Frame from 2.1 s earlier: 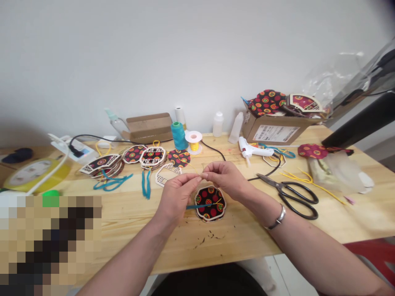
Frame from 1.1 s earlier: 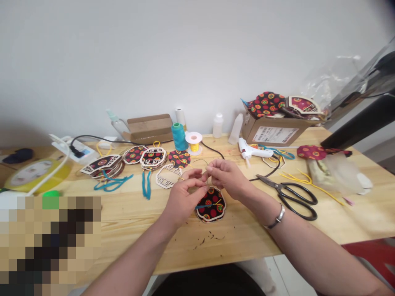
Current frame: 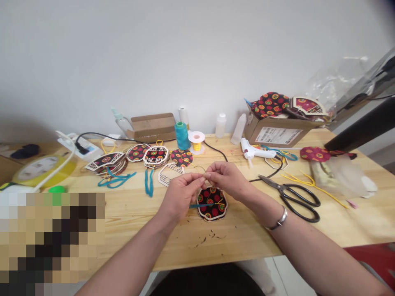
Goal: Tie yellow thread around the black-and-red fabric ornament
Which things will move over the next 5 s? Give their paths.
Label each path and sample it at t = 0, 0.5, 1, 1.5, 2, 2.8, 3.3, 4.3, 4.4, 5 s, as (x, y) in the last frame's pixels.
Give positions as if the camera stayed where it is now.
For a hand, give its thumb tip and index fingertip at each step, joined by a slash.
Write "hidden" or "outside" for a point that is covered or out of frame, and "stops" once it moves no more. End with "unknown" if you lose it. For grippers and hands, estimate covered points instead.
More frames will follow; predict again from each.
left hand: (207, 178)/(207, 181) (206, 180)/(208, 179) (203, 174)/(202, 176) (200, 173)/(201, 178) (204, 176)/(202, 177) (207, 178)/(206, 180) (208, 179)/(208, 183) (207, 179)/(208, 178) (207, 179)/(208, 180) (205, 177)/(206, 179)
right hand: (203, 174)/(208, 179) (202, 176)/(208, 179) (207, 173)/(212, 181) (203, 193)/(202, 198) (205, 169)/(207, 178) (207, 169)/(212, 174) (206, 167)/(209, 174) (203, 175)/(206, 176) (206, 172)/(209, 175) (205, 168)/(206, 181)

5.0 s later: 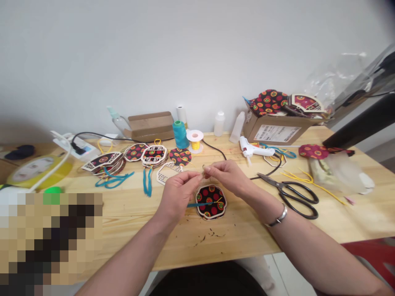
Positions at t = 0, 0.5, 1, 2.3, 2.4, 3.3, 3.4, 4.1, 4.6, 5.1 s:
thin yellow-green thread: (204, 172) (205, 173) (205, 173) (206, 168) (205, 169) (202, 173) (202, 173) (200, 176) stops
left hand: (204, 176)/(204, 178) (207, 177)/(207, 182) (206, 177)/(206, 181) (211, 184)/(211, 186) (210, 182)/(210, 185) (202, 174)/(204, 174) (202, 174)/(204, 175) (201, 174)/(203, 179) (196, 171)/(199, 176) (194, 170)/(198, 175)
right hand: (204, 167)/(205, 179) (205, 171)/(209, 179) (205, 171)/(210, 180) (206, 166)/(210, 172) (205, 167)/(210, 175) (200, 178)/(203, 184) (200, 178)/(204, 184) (200, 181)/(201, 188) stops

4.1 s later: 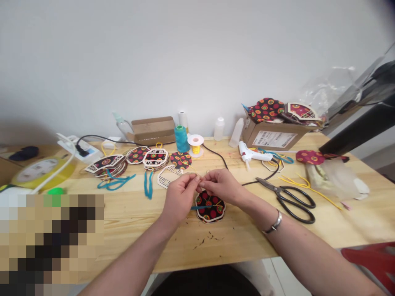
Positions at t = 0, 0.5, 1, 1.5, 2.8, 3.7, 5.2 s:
left hand: (201, 177)/(203, 183) (196, 174)/(199, 179) (195, 174)/(199, 178) (196, 174)/(201, 178) (204, 177)/(205, 177) (201, 175)/(198, 184) (209, 183)/(206, 192)
right hand: (200, 184)/(201, 191) (201, 186)/(203, 192) (199, 185)/(202, 190) (198, 184)/(202, 190) (201, 177)/(202, 184) (201, 182)/(202, 187) (206, 172)/(211, 179)

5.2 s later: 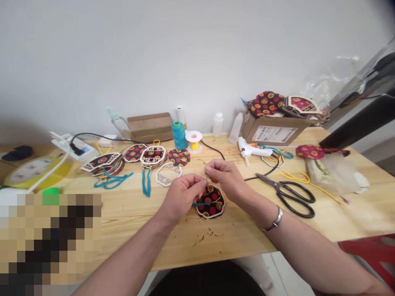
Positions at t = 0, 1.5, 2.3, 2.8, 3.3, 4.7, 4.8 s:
left hand: (208, 180)/(204, 189) (203, 178)/(203, 186) (203, 180)/(204, 184) (200, 175)/(203, 173) (207, 182)/(207, 186) (204, 178)/(206, 177) (204, 178)/(206, 178)
right hand: (204, 168)/(209, 176) (202, 173)/(205, 178) (200, 176)/(205, 179) (204, 170)/(208, 177) (208, 165)/(211, 172) (201, 172)/(207, 178) (200, 172)/(207, 178)

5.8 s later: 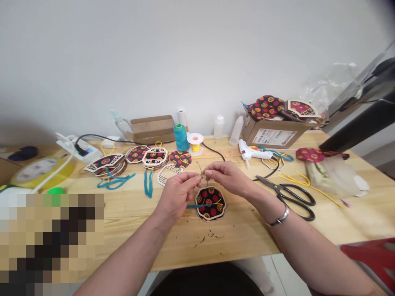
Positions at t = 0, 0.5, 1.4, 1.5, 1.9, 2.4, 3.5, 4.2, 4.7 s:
left hand: (203, 177)/(202, 180) (199, 173)/(199, 175) (201, 175)/(200, 177) (203, 176)/(202, 177) (206, 178)/(206, 183) (206, 179)/(206, 184) (202, 177)/(203, 180) (209, 184)/(207, 187) (207, 179)/(206, 174)
right hand: (206, 173)/(206, 181) (201, 182)/(204, 188) (203, 170)/(203, 176) (201, 171)/(203, 176) (202, 173)/(208, 178) (203, 173)/(209, 179) (211, 168)/(213, 173) (206, 169)/(213, 174) (203, 176)/(207, 181)

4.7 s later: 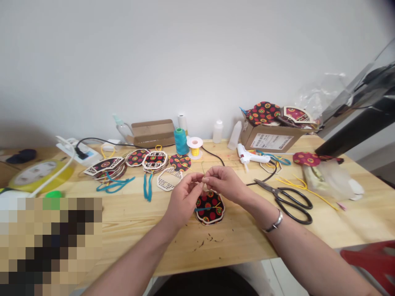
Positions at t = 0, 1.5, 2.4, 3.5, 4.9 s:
left hand: (206, 183)/(206, 177) (204, 183)/(205, 183) (200, 178)/(199, 180) (204, 181)/(204, 184) (206, 182)/(206, 184)
right hand: (203, 179)/(207, 184) (202, 178)/(207, 183) (197, 194)/(199, 196) (204, 176)/(204, 181) (204, 177)/(208, 182)

